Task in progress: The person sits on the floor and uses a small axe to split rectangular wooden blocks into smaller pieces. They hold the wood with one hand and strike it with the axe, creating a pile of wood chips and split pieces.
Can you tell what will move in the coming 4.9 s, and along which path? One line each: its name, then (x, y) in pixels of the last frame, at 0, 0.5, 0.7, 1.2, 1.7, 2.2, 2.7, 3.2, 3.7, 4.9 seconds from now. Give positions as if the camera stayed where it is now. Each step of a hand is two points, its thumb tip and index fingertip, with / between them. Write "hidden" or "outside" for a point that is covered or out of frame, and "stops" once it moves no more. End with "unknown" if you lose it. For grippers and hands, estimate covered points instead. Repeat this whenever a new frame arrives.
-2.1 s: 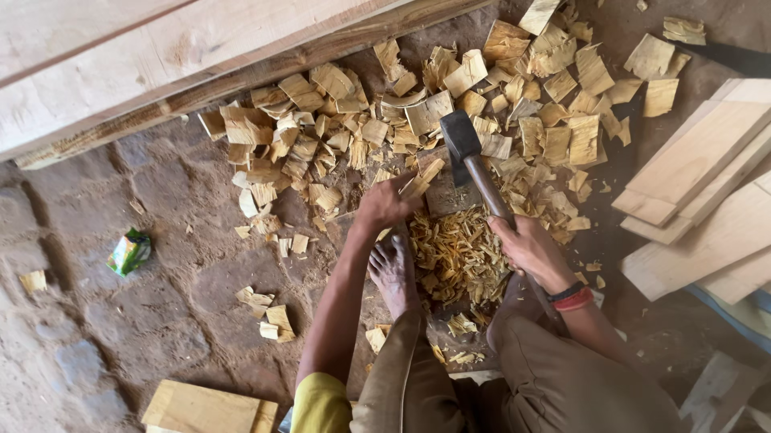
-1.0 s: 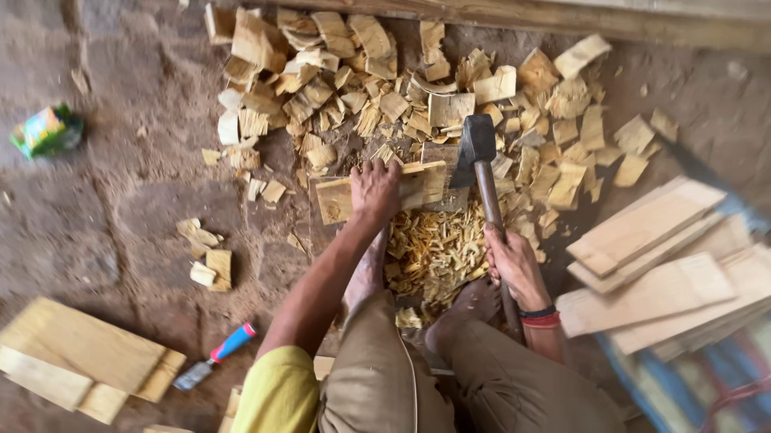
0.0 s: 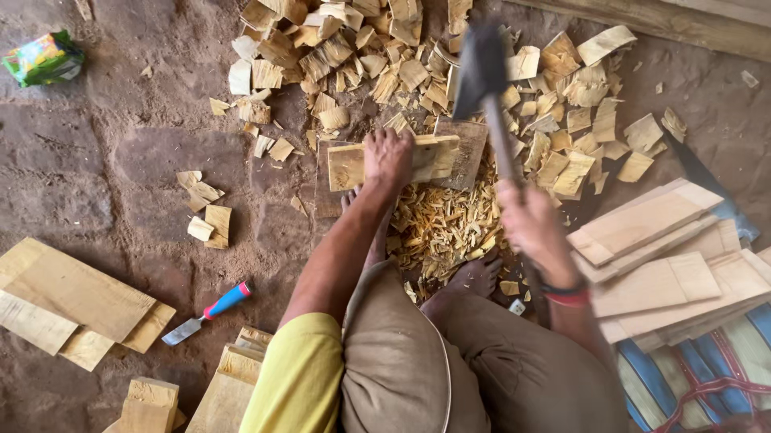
small axe with wooden handle: (500, 135) (551, 118) (493, 145) (503, 140) (589, 104) (604, 112) (514, 149) (507, 159) (492, 168) (493, 174)
left hand: (396, 157)/(401, 136) (402, 160)/(408, 133) (405, 155)/(406, 126) (401, 152)/(408, 127) (406, 156)/(409, 129) (407, 161)/(409, 132) (403, 160)/(410, 130) (404, 173)/(410, 132) (401, 162)/(408, 130) (404, 148)/(413, 116)
right hand: (501, 187)/(497, 203) (543, 183)/(535, 200) (492, 183)/(498, 210) (513, 184)/(515, 213) (572, 174)/(559, 191) (590, 171)/(577, 196) (520, 204)/(515, 221) (504, 198)/(500, 216) (491, 200)/(489, 217) (493, 213)/(494, 229)

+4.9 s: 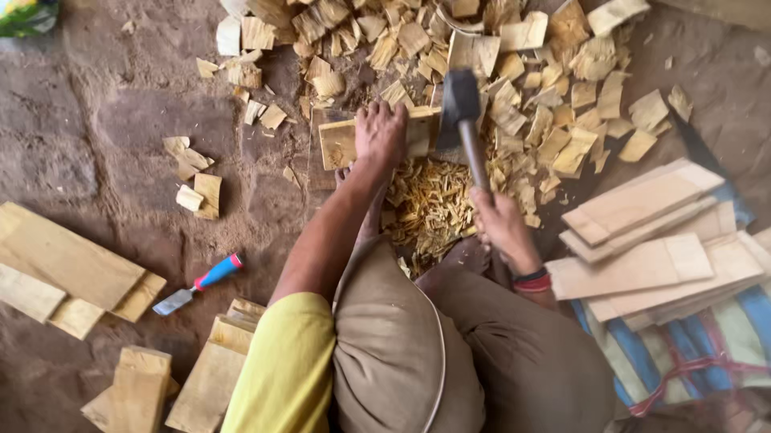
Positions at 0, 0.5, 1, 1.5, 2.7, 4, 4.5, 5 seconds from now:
small axe with wooden handle: (475, 154) (473, 158) (516, 107) (543, 96) (484, 124) (486, 132) (485, 129) (486, 120)
short yellowish wooden board with notched ends: (381, 137) (381, 134) (387, 128) (389, 132) (386, 131) (351, 137) (353, 93) (356, 91)
left hand: (391, 128)/(400, 96) (393, 139)/(398, 106) (400, 135)/(395, 108) (406, 138)/(398, 110) (407, 155)/(401, 92) (401, 109)/(398, 117) (302, 107)/(293, 98) (381, 129)/(382, 45)
right hand: (473, 192)/(474, 208) (471, 194)/(470, 212) (510, 151)/(501, 175) (528, 152)/(513, 173) (485, 163)/(483, 183) (484, 165)/(487, 189) (479, 158)/(481, 178) (481, 146)/(484, 167)

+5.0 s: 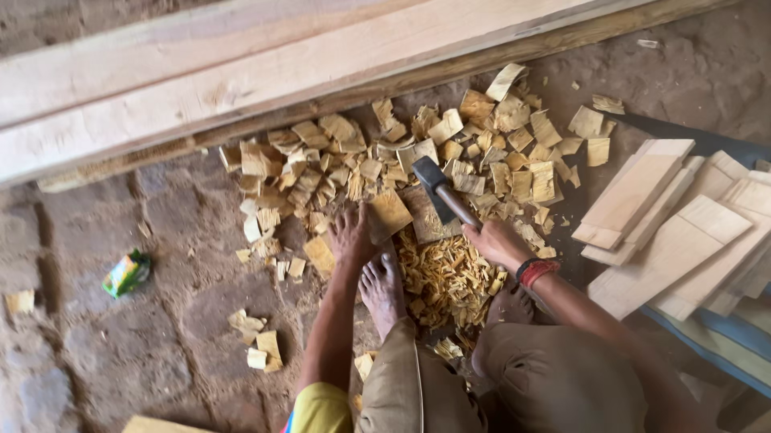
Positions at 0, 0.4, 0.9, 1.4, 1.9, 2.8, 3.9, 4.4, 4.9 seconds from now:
small axe with wooden handle: (459, 207) (452, 206) (452, 207) (469, 192) (461, 196) (476, 151) (475, 147) (476, 153) (471, 183)
short yellowish wooden board with notched ends: (358, 233) (363, 247) (368, 214) (386, 218) stops
left hand: (387, 250)/(362, 197) (373, 245)/(364, 214) (390, 246)/(368, 188) (394, 235)/(383, 196) (399, 239)/(390, 194) (403, 233)/(390, 201) (394, 231)/(391, 198) (398, 228)/(391, 195) (391, 226)/(391, 193)
right hand: (465, 227)/(479, 239) (463, 229)/(480, 238) (462, 231)/(475, 247) (481, 222)/(488, 239) (472, 220)/(486, 240) (492, 194)/(496, 210) (491, 189)/(496, 206) (493, 192)/(498, 209) (492, 219)/(497, 233)

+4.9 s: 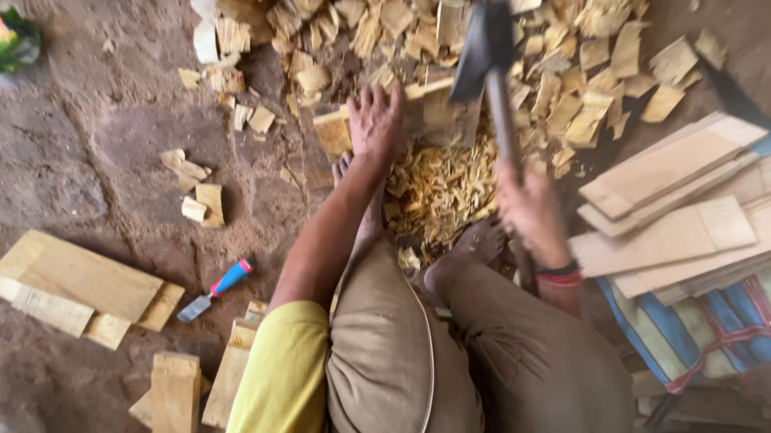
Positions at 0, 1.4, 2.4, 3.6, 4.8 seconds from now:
small axe with wooden handle: (501, 114) (541, 90) (585, 77) (560, 80) (569, 67)
left hand: (382, 123)/(396, 82) (387, 134)/(395, 89) (394, 127)/(397, 85) (410, 131)/(397, 86) (393, 123)/(399, 82)
right hand: (505, 169)/(501, 186) (525, 143)/(518, 160) (570, 141)/(554, 164) (545, 147)/(533, 166) (551, 131)/(543, 155)

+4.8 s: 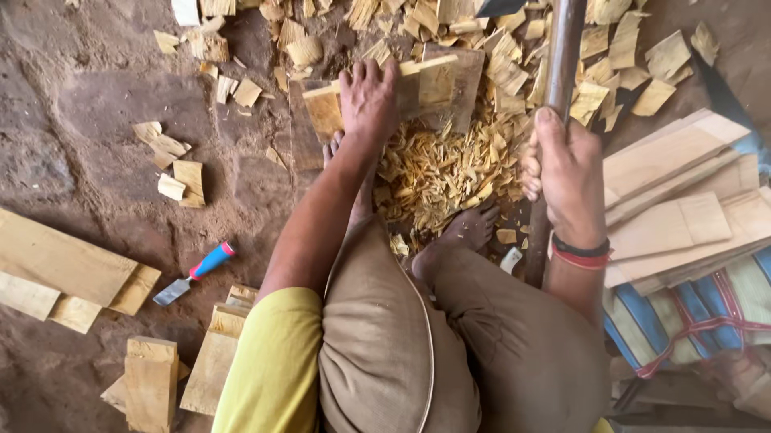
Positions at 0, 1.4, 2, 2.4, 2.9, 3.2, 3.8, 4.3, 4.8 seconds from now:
small axe with wooden handle: (564, 58) (495, 104) (495, 107) (490, 110) (553, 70) (489, 89) (502, 63) (486, 70) (483, 83)
short yellowish wooden board with notched ends: (381, 97) (375, 84) (376, 82) (389, 103) (382, 83) (383, 83) stops
left hand: (382, 106)/(390, 64) (423, 123)/(417, 81) (399, 98)/(392, 44) (392, 95)/(396, 72) (393, 97)/(381, 65) (385, 101)/(381, 62) (378, 100)/(379, 66) (393, 91)/(383, 54) (381, 94)/(386, 59)
right hand: (543, 121)/(533, 145) (487, 149)/(484, 168) (486, 148)/(486, 169) (483, 152)/(478, 169) (535, 131)/(525, 149) (484, 129)/(480, 148) (498, 115)/(489, 133) (482, 121)/(480, 142) (483, 127)/(479, 145)

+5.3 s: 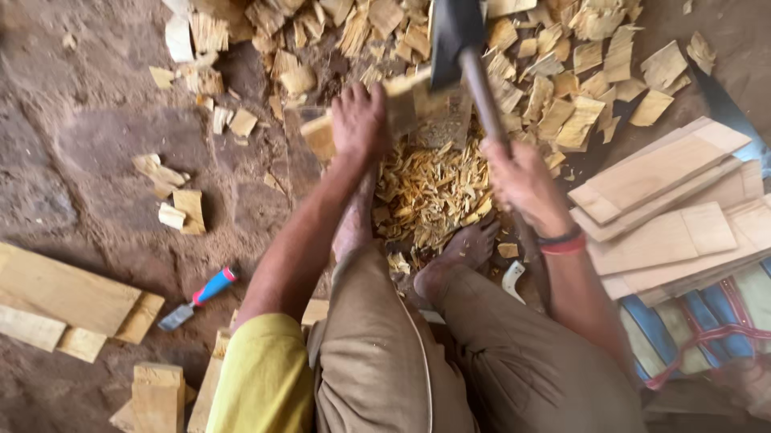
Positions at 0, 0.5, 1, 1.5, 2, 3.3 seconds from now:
small axe with wooden handle: (482, 96) (497, 119) (472, 129) (470, 129) (470, 133) (465, 148)
short yellowish wooden board with notched ends: (375, 114) (376, 110) (332, 124) (324, 113) (355, 97) (351, 87)
left hand: (386, 120)/(378, 87) (376, 117)/(377, 83) (308, 122)/(313, 121) (315, 129)/(312, 113) (377, 137)/(366, 51) (374, 129)/(362, 45)
right hand: (490, 146)/(486, 161) (498, 158)/(497, 179) (473, 169)/(471, 188) (468, 170)/(469, 195) (469, 174)/(466, 194) (462, 186)/(457, 198)

